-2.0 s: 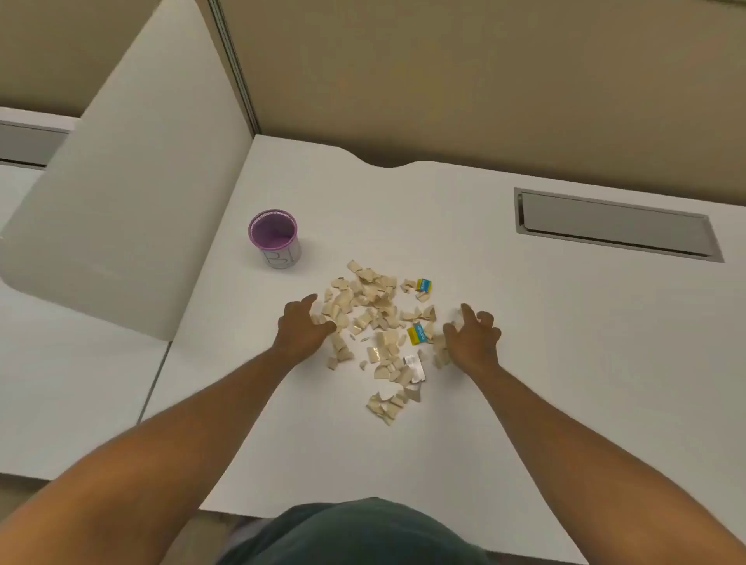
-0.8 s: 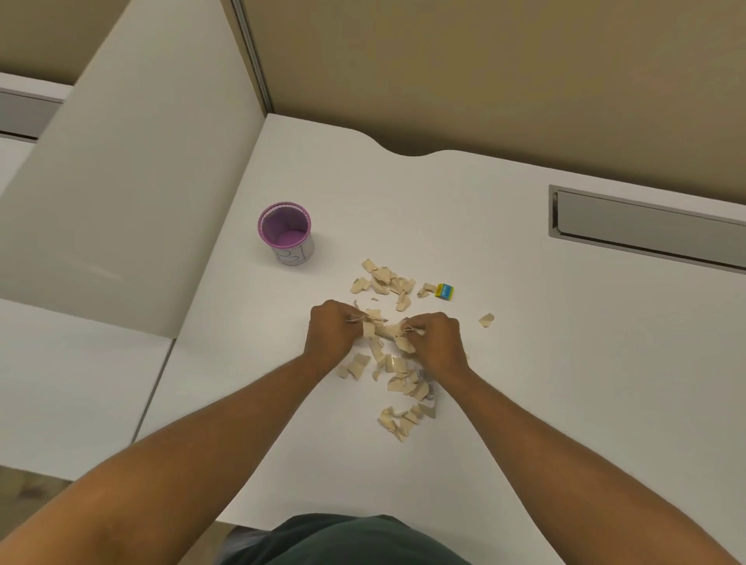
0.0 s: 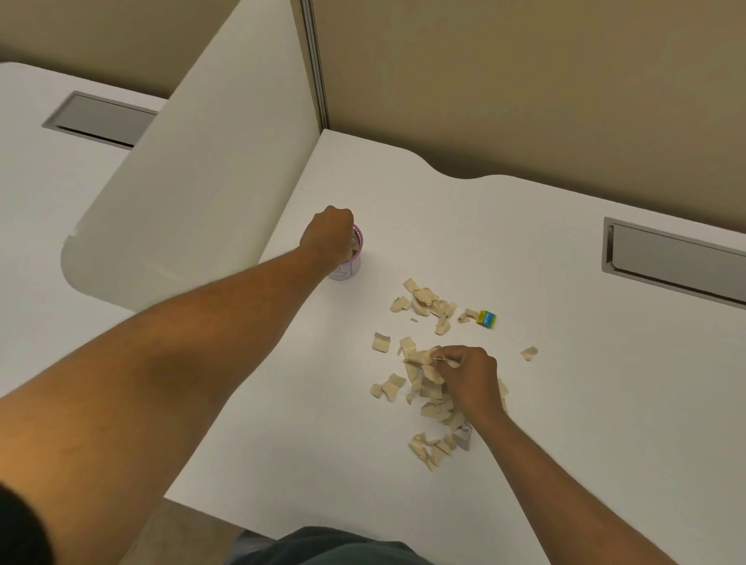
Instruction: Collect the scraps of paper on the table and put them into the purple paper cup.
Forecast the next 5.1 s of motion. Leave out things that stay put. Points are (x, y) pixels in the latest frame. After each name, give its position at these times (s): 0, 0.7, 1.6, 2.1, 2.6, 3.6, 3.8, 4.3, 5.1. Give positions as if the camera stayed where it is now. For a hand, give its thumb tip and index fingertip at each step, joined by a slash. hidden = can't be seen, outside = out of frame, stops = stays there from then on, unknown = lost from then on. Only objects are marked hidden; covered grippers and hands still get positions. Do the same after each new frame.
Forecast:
beige paper scraps: (429, 367) (416, 329) (326, 245) (422, 301) (428, 386) (414, 357) (411, 365) (394, 315) (433, 391)
left hand: (339, 244)/(338, 241) (353, 314)/(354, 297) (355, 375)/(361, 317) (356, 372)/(360, 317) (358, 373)/(358, 317) (357, 372)/(358, 318) (358, 372)/(358, 318) (357, 372)/(358, 321) (378, 385)/(375, 324)
right hand: (439, 360)/(436, 352) (427, 324)/(420, 317) (332, 247)/(326, 233) (436, 294)/(426, 293) (378, 326)/(393, 287) (392, 365)/(404, 326) (413, 375)/(405, 344) (390, 313)/(387, 314) (403, 258)/(395, 244)

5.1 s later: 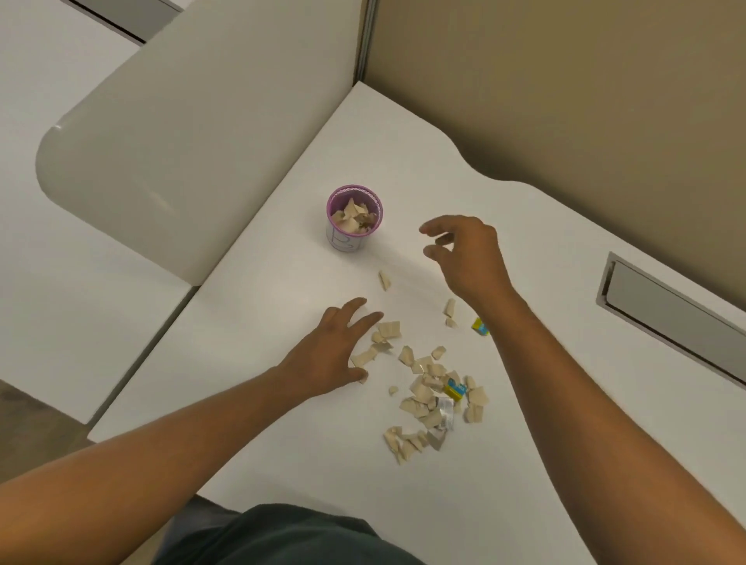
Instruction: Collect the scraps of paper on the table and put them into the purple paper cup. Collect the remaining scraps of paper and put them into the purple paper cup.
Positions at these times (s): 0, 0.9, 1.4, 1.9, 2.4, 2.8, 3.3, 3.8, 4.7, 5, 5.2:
beige paper scraps: (422, 390) (404, 379) (402, 371) (407, 369) (408, 372) (406, 371) (390, 242) (343, 217) (419, 431) (407, 410) (413, 409)
small blue and yellow package: (455, 389) (417, 373) (416, 373) (415, 372) (416, 374) (417, 375) (400, 238) (380, 232) (348, 223) stops
small white package with barcode: (445, 412) (445, 412) (445, 412) (445, 412) (445, 412) (445, 412) (445, 412) (445, 412) (444, 411) (425, 397) (428, 389)
left hand: (366, 372)/(376, 310) (364, 402)/(399, 337) (389, 359)/(392, 357) (367, 216)/(361, 217) (352, 220)/(351, 210) (355, 218)/(369, 180) (357, 327)/(359, 303) (351, 346)/(360, 323) (395, 417)/(405, 353) (402, 453)/(419, 373) (400, 439)/(415, 371)
right hand: (428, 250)/(423, 232) (399, 408)/(413, 343) (422, 383)/(405, 371) (429, 388)/(414, 385) (432, 395)/(414, 387) (429, 384)/(411, 377) (399, 248)/(392, 232) (357, 244)/(352, 235) (424, 461)/(449, 385) (404, 424)/(425, 376) (411, 429)/(435, 365)

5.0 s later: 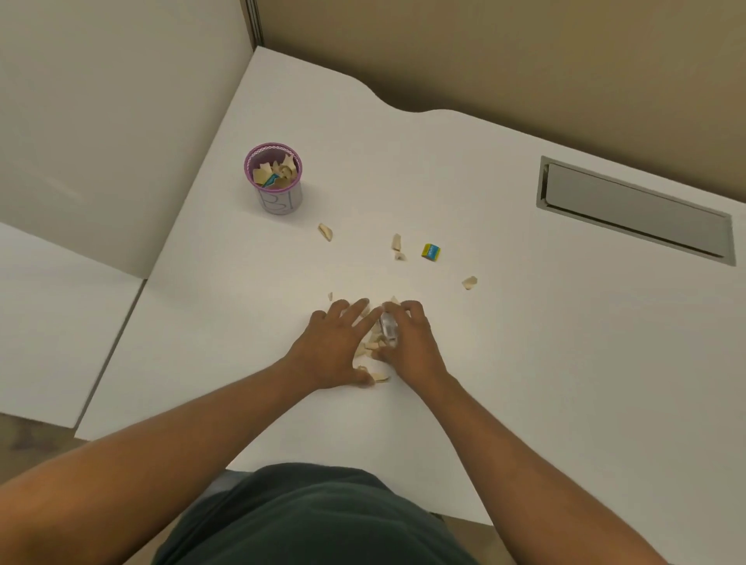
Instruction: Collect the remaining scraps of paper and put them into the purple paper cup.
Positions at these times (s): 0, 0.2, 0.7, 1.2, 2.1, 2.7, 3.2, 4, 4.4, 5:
beige paper scraps: (373, 341) (378, 339) (385, 329) (392, 334) (377, 334) (376, 342) (374, 333) (381, 334) (383, 333) (271, 166)
small white package with barcode: (389, 327) (390, 319) (419, 326) (412, 322) (378, 281) stops
left hand: (375, 379)/(376, 305) (372, 369)/(372, 305) (360, 323)/(364, 308) (380, 356)/(389, 316) (373, 374)/(361, 310) (363, 353)/(372, 321) (353, 333)/(355, 331) (281, 173)/(283, 171) (282, 188)/(285, 179) (309, 320)/(300, 266)
right hand: (373, 355)/(384, 307) (380, 357)/(389, 294) (406, 353)/(429, 303) (407, 360)/(401, 338) (406, 311)/(409, 297) (375, 357)/(377, 323) (397, 346)/(390, 352) (395, 341)/(389, 355) (397, 341)/(391, 350) (296, 167)/(290, 172)

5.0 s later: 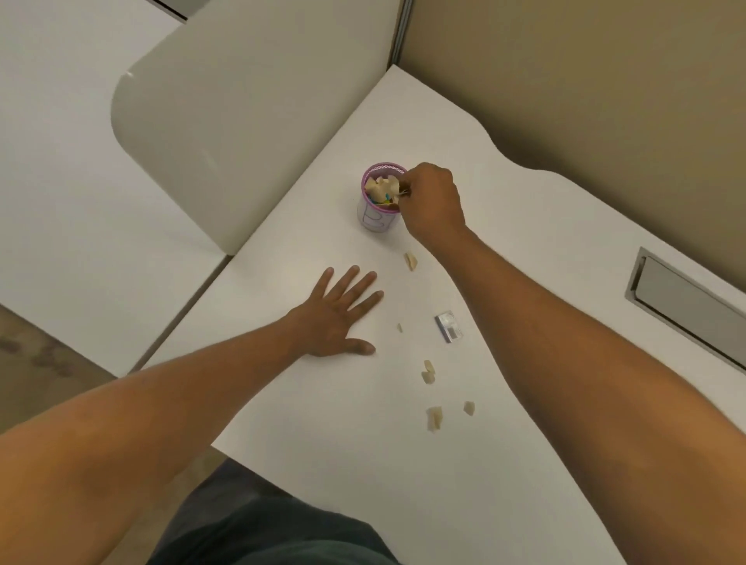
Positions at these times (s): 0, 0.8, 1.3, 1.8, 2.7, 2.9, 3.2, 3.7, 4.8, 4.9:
beige paper scraps: (390, 188) (386, 190) (386, 190) (386, 190) (386, 190) (473, 373) (461, 362) (438, 371) (381, 189) (378, 188)
left hand: (373, 345)/(378, 288) (370, 361)/(377, 287) (363, 375)/(376, 287) stops
right hand: (414, 196)/(406, 198) (419, 193)/(410, 180) (432, 297)/(433, 276) (484, 361)/(480, 348) (471, 416)/(506, 383) (457, 402)/(477, 373) (464, 368)/(480, 349) (440, 399)/(429, 367) (394, 201)/(384, 199) (392, 200)/(381, 197)

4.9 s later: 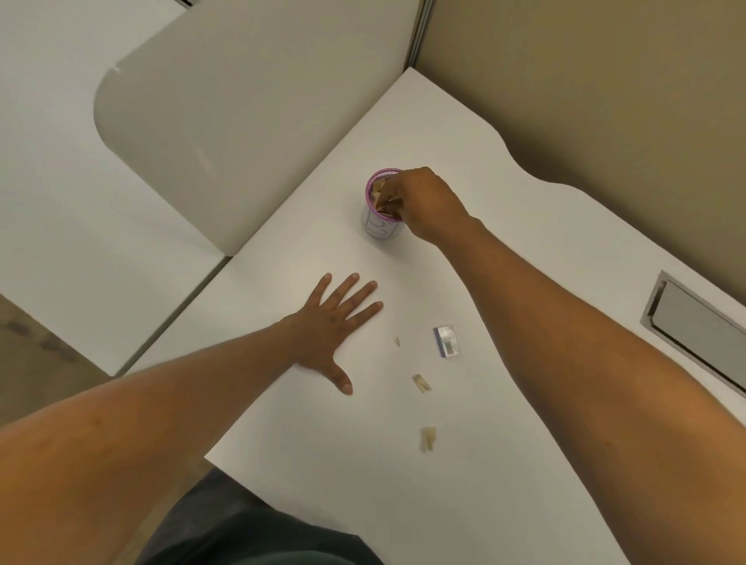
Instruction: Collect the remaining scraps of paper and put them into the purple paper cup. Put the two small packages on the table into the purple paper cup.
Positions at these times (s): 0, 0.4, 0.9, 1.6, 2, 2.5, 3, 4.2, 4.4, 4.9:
beige paper scraps: (382, 196) (397, 198) (431, 418) (394, 198) (394, 198) (408, 311) (395, 196) stops
small blue and yellow package: (513, 332) (513, 332) (513, 332) (513, 332) (513, 332) (513, 332) hidden hidden hidden (447, 289)
small white package with barcode: (446, 341) (446, 341) (446, 341) (446, 341) (446, 341) (446, 341) (446, 341) (436, 263) (405, 187) (404, 192)
left hand: (355, 388)/(377, 297) (356, 388)/(377, 296) (357, 392)/(380, 299) (356, 390)/(378, 298) (355, 390)/(376, 298) (355, 390)/(377, 298) (355, 388)/(377, 297) (449, 274)/(439, 255) (405, 189)/(397, 189) (407, 196)/(387, 196)
right hand: (396, 210)/(385, 206) (448, 276)/(446, 254) (416, 432)/(430, 389) (395, 380)/(391, 351) (429, 406)/(410, 378) (418, 315)/(409, 304) (406, 198)/(398, 177) (493, 380)/(482, 372) (495, 386)/(487, 373) (440, 299)/(449, 287)

